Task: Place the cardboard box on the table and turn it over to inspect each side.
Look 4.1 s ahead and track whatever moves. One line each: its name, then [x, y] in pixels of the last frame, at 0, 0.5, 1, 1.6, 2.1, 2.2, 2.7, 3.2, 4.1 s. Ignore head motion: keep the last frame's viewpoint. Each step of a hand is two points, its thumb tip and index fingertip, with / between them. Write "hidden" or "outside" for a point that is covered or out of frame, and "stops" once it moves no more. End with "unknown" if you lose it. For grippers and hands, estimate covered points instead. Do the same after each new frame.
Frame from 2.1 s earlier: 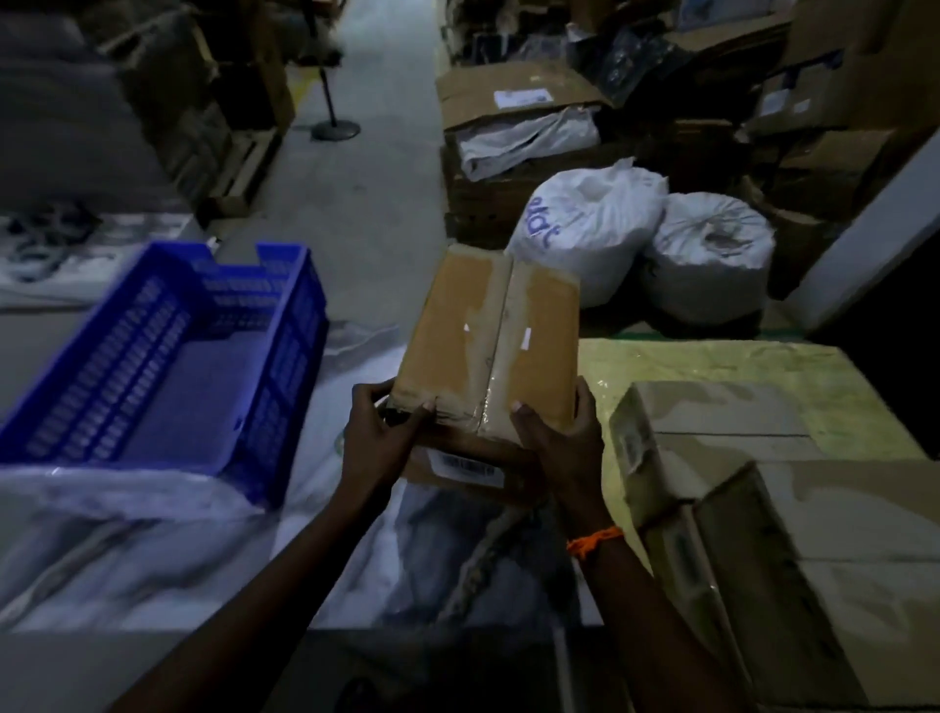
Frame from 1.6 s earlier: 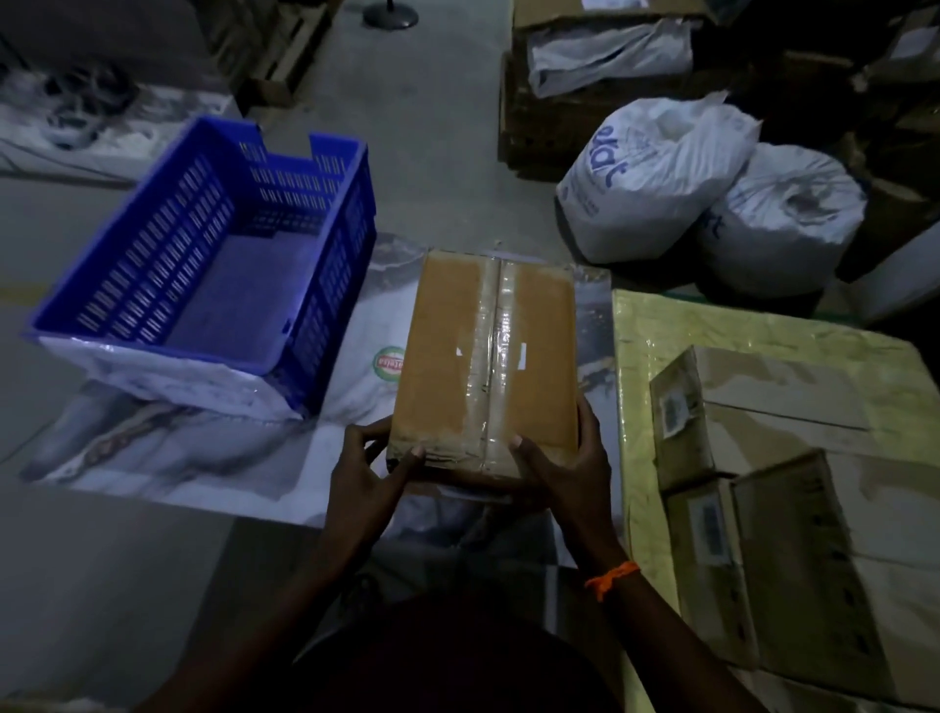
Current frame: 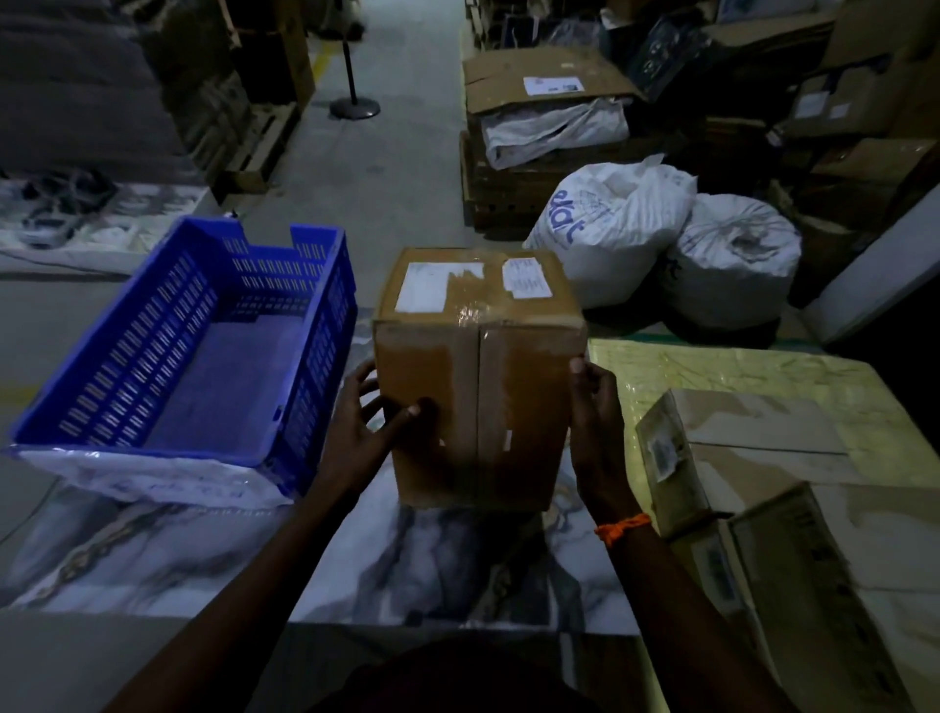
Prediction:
brown taped cardboard box: [479, 375] [484, 407] [485, 412] [485, 410] [484, 387] [480, 405] [471, 434] [472, 453] [478, 442]
left hand: [421, 406]/[382, 359] [368, 426]/[380, 423] [375, 382]/[378, 374] [433, 349]/[429, 333] [402, 329]/[398, 316] [389, 348]/[398, 341] [393, 460]/[386, 435] [400, 500]/[384, 477] [442, 399]/[416, 364]

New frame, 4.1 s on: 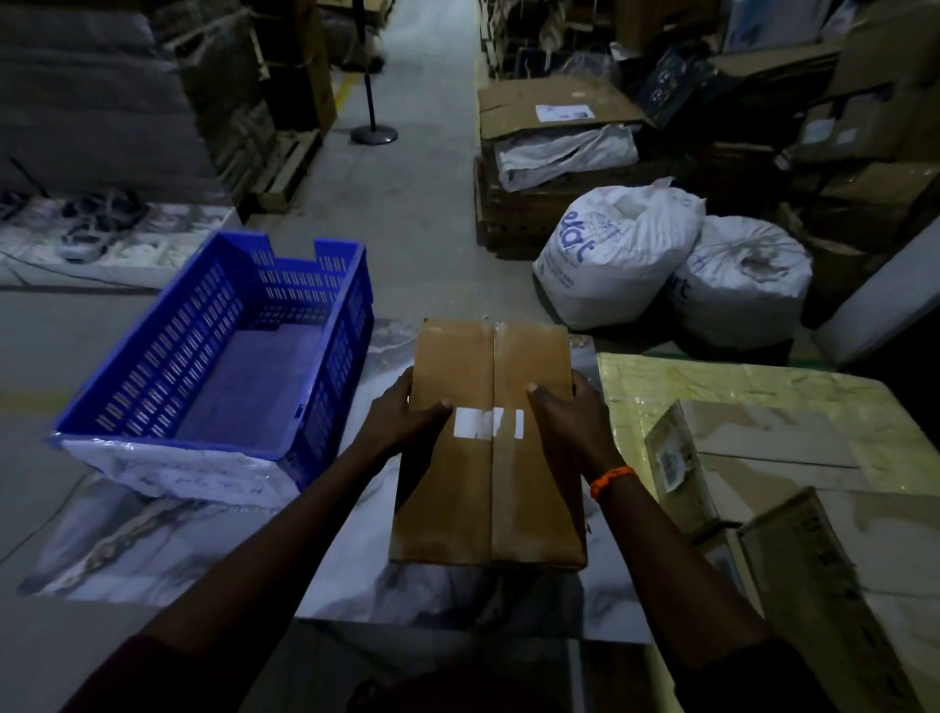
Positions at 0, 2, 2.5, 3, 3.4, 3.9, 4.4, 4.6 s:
brown taped cardboard box: [489, 441] hidden [476, 433] [480, 450] [480, 451] [499, 419] [494, 457] [494, 464]

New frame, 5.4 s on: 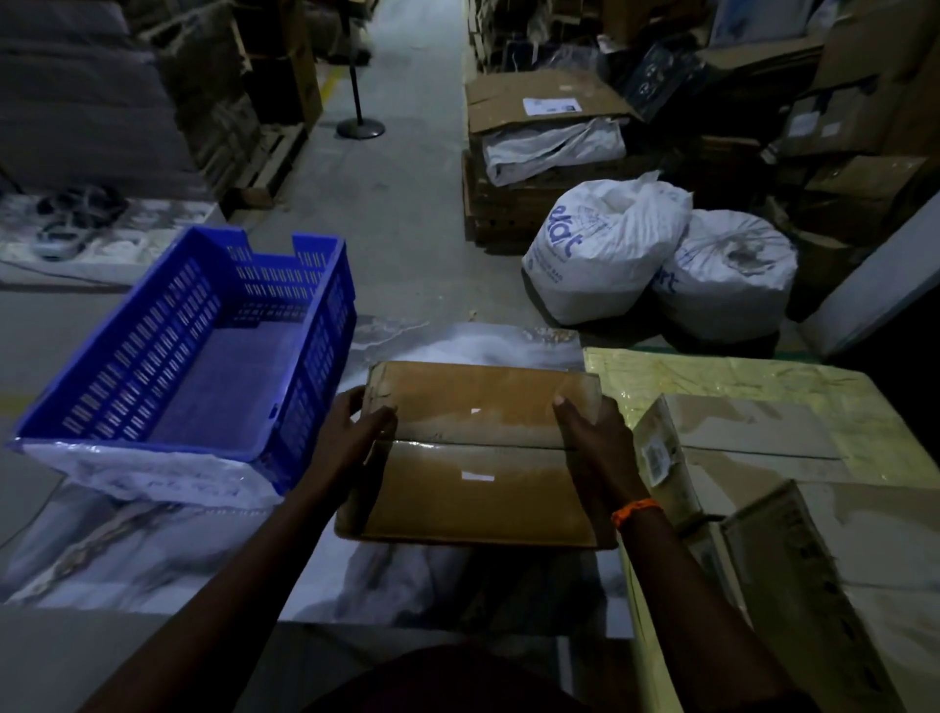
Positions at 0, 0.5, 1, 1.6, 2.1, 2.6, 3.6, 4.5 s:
brown taped cardboard box: [482, 454] [486, 434] [483, 452] [484, 451] [487, 447] [487, 447] [484, 429] [471, 443]
left hand: [390, 404]/[371, 387] [367, 400]/[365, 408] [376, 470]/[359, 466] [417, 451]/[411, 409] [455, 429]/[449, 388] [441, 428]/[426, 378] [419, 406]/[361, 352] [392, 504]/[356, 453]
right hand: [561, 395]/[581, 396] [599, 406]/[613, 410] [590, 472]/[613, 466] [534, 445]/[553, 415] [501, 424]/[506, 392] [534, 438]/[543, 392] [569, 392]/[607, 383] [576, 468]/[596, 452]

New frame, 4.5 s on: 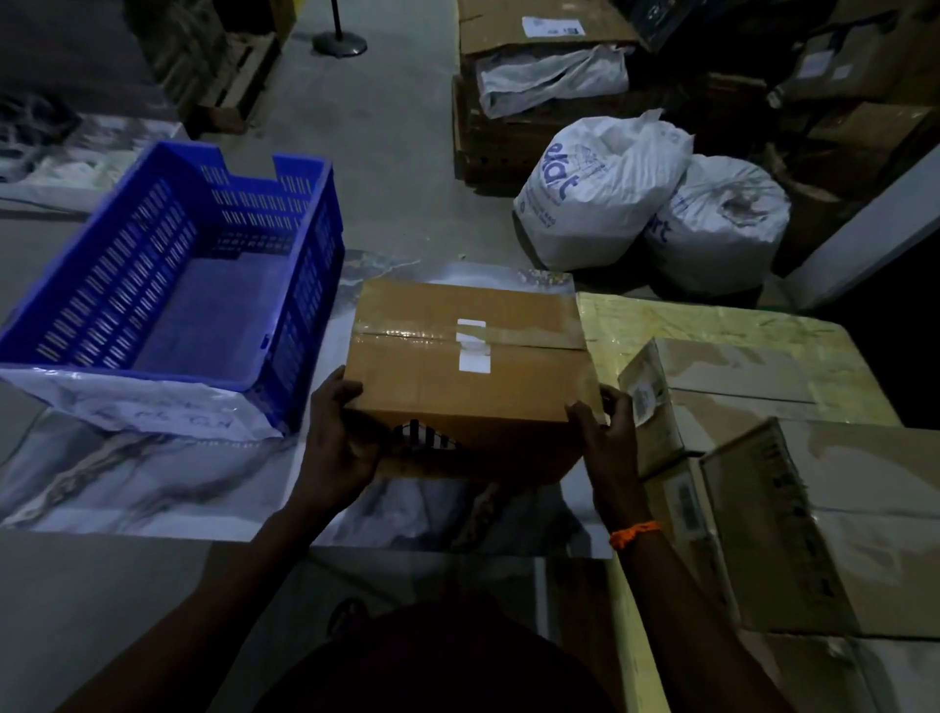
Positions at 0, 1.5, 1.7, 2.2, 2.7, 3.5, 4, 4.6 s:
brown taped cardboard box: [470, 376] [466, 376] [469, 374] [468, 376] [477, 356] [467, 359] stops
left hand: [392, 433]/[354, 384] [437, 353]/[431, 311] [436, 353]/[429, 311] [407, 333]/[373, 297] [395, 324]/[359, 279] [375, 389]/[352, 359] [442, 362]/[443, 334] [455, 358]/[453, 324]
right hand: [572, 403]/[592, 388] [501, 358]/[511, 318] [509, 359]/[523, 316] [540, 336]/[583, 315] [573, 309]/[596, 312] [567, 386]/[593, 380] [470, 356]/[483, 325] [467, 356]/[471, 321]

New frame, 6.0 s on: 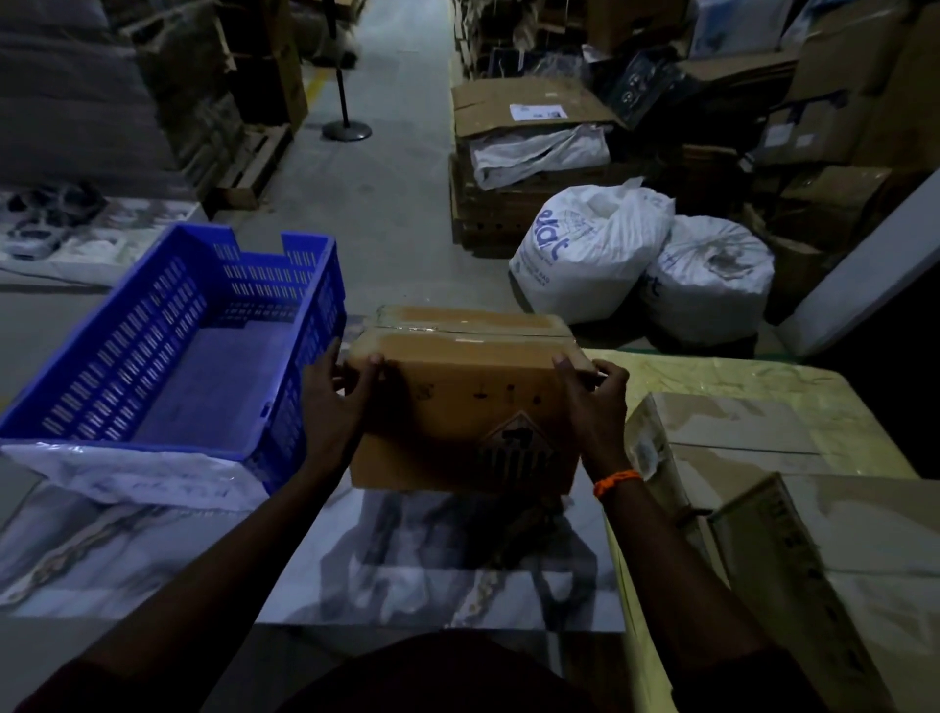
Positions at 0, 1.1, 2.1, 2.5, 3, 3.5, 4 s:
brown taped cardboard box: [467, 400] [462, 432] [463, 430] [460, 431] [485, 404] [421, 408] [440, 393]
left hand: [379, 357]/[343, 340] [440, 419]/[440, 385] [417, 424]/[413, 383] [422, 427]/[411, 384] [439, 428]/[409, 379] [365, 439]/[293, 369] [374, 426]/[373, 384]
right hand: [556, 356]/[589, 364] [458, 414]/[468, 380] [494, 425]/[506, 386] [513, 409]/[575, 382] [525, 372]/[568, 325] [403, 416]/[378, 326] [388, 443]/[414, 380]

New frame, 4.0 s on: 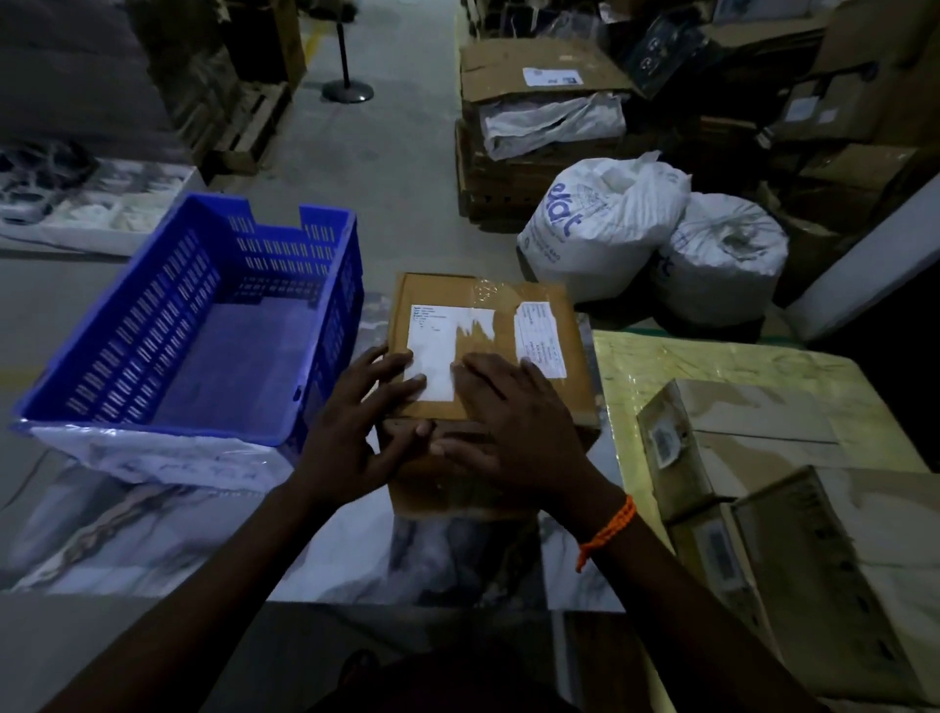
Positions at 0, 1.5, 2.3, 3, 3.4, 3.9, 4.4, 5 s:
brown taped cardboard box: [488, 385] [483, 401] [497, 392] [491, 432] [494, 431] [502, 358] [497, 363] [488, 364]
left hand: [423, 418]/[418, 374] [465, 372]/[430, 294] [430, 334]/[407, 335] [425, 465]/[400, 462] [465, 400]/[439, 379] [455, 357]/[414, 316] [431, 372]/[403, 360] [491, 316]/[488, 280]
right hand: [438, 435]/[459, 370] [517, 336]/[558, 308] [589, 350]/[590, 363] [547, 463]/[569, 455] [529, 385]/[539, 379] [567, 333]/[582, 325] [585, 376]/[572, 372] [495, 312]/[501, 278]

